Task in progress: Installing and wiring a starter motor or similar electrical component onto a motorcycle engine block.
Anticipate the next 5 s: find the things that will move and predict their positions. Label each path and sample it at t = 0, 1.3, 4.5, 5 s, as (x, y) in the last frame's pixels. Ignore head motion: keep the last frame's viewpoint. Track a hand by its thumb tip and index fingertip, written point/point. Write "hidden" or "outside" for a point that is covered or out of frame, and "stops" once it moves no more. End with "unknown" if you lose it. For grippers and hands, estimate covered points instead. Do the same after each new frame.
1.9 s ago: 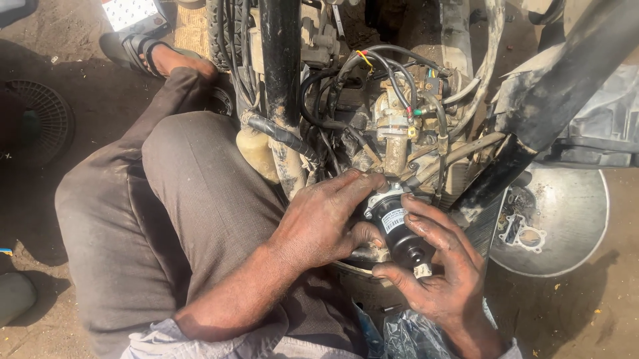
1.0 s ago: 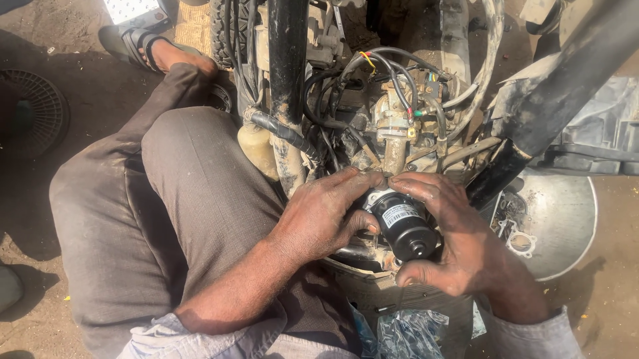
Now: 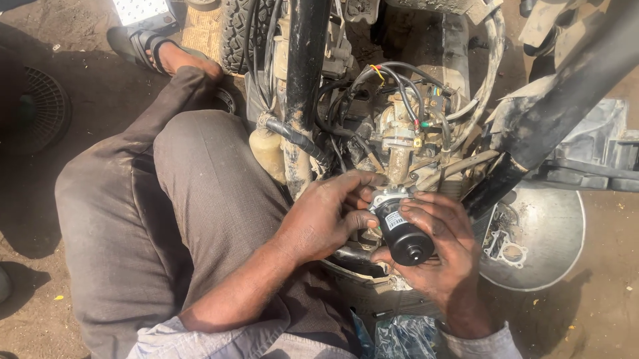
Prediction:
black and silver starter motor: (400, 227) (323, 291) (320, 260) (328, 259)
left hand: (379, 226)/(384, 180) (310, 322)/(334, 256) (321, 284)/(330, 230) (328, 281)/(336, 231)
right hand: (371, 262)/(406, 215) (336, 305)/(336, 237) unknown

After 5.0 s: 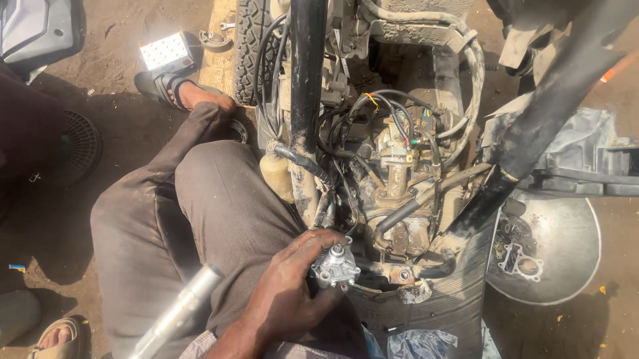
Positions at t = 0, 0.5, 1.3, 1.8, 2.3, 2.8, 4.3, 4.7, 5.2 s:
black and silver starter motor: (336, 267) (340, 273) (345, 281) (340, 268) (344, 237) (345, 242) (347, 237) (345, 230) (336, 234)
yellow and green screwdriver: hidden (50, 309) hidden hidden (437, 318) (459, 305) (490, 267) (461, 268) (367, 318)
metal T-handle socket wrench: hidden (330, 190) (455, 305) (375, 326) stops
left hand: (338, 288)/(343, 241) (329, 293)/(321, 244) (370, 285)/(360, 257) (357, 255)/(351, 234) (376, 255)/(354, 218) (372, 267)/(364, 213) (356, 257)/(359, 206) (359, 251)/(356, 195) (356, 238)/(342, 185)

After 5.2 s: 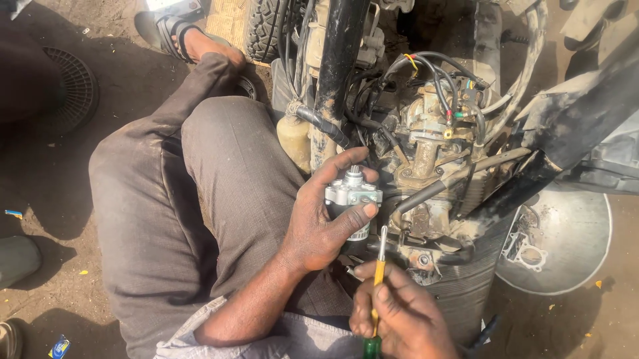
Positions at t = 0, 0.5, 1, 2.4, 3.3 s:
yellow and green screwdriver: (377, 294) (401, 253) (403, 259) (384, 263) (377, 261)
left hand: (376, 211)/(363, 152) (364, 194)/(357, 167) (371, 202)/(361, 177) (367, 201)/(362, 186) (366, 200)/(360, 185)
right hand: (391, 281)/(364, 274) (401, 260)/(389, 243) (404, 267)/(385, 258) (387, 256)/(364, 263) (380, 262)/(357, 265)

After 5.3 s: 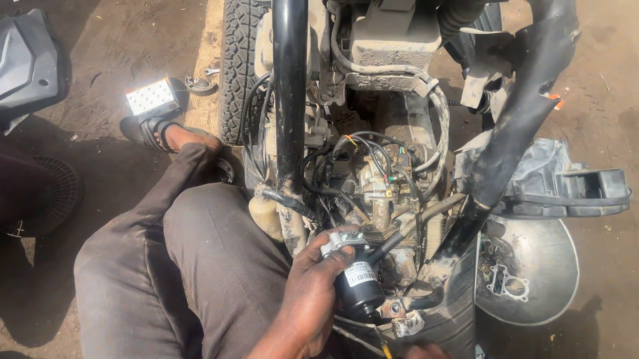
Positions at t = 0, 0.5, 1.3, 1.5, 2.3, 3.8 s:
black and silver starter motor: (354, 276) (404, 263) (397, 268) (397, 253) (394, 231) (413, 253)
yellow and green screwdriver: (385, 348) outside stops
black cable with ring terminal: (380, 165) (380, 165) (375, 178) (376, 179) (380, 177) (384, 179)
left hand: (350, 249)/(356, 233) (382, 239)/(386, 221) (387, 201)/(387, 202) (395, 207)/(384, 210) (393, 202)/(385, 206) (394, 207)/(382, 213)
right hand: (409, 353)/(408, 345) (386, 275)/(406, 242) (395, 285)/(418, 254) (388, 270)/(417, 240) (376, 256)/(409, 229) (370, 262)/(426, 236)

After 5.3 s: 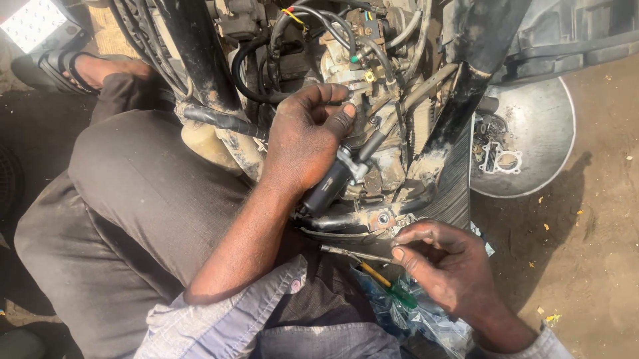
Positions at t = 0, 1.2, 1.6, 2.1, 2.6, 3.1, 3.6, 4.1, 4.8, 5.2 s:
yellow and green screwdriver: (384, 281) (384, 281) (366, 278) (369, 252) (461, 230) (388, 197) (386, 204) (385, 211) (393, 195) (400, 193)
small metal screw: (394, 242) (360, 246) (328, 204) (338, 113) (336, 100) (335, 104) (332, 106) (337, 103) (349, 97) (367, 97)
left hand: (350, 109)/(343, 94) (354, 254)/(360, 245) (329, 209)/(343, 207) (334, 112)/(355, 115) (329, 100)/(350, 104) (329, 101)/(352, 103) (328, 104)/(350, 109) (330, 100)/(354, 108) (338, 99)/(363, 100) (327, 82)/(372, 95)
right hand: (400, 255)/(401, 245) (361, 254)/(370, 246) (377, 286)/(374, 265) (384, 265)/(371, 237) (438, 273)/(410, 247) (407, 241)/(393, 208) (415, 225)/(390, 208) (420, 236)/(375, 222) (412, 226)/(404, 207) (420, 232)/(410, 207)

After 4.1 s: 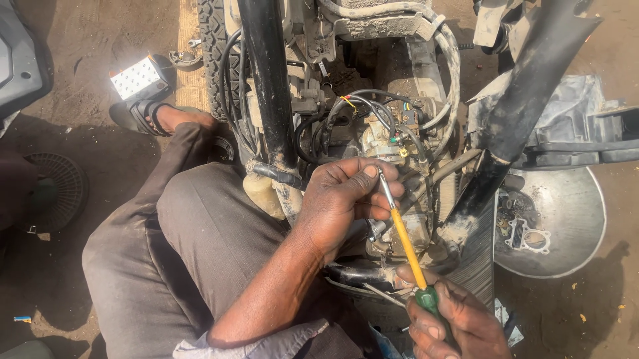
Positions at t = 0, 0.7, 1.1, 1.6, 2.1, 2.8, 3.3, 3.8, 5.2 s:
black and silver starter motor: (359, 233) (359, 233) (359, 233) (359, 233) (365, 222) (390, 200) (392, 194) (383, 195) (403, 209)
yellow and green screwdriver: (413, 264) (420, 250) (427, 250) (445, 257) (444, 255) (463, 252) (460, 252) stops
small metal screw: (379, 170) (387, 164) (401, 165) (424, 181) (423, 171) (451, 170) (448, 174) (442, 172) (447, 170)
left hand: (374, 167)/(393, 174) (380, 167)/(400, 169) (376, 155)/(409, 167) (376, 190)/(372, 169) (356, 250)/(337, 209) (381, 229)/(380, 175) (408, 192)/(389, 176) (369, 167)/(378, 157) (401, 174)/(403, 152)
right hand: (446, 291)/(403, 274) (438, 282)/(430, 263) (446, 287)/(436, 263) (465, 300)/(458, 273) (464, 300)/(459, 269) (480, 296)/(474, 268) (475, 293)/(470, 267) (469, 295)/(464, 266) (472, 291)/(467, 262)

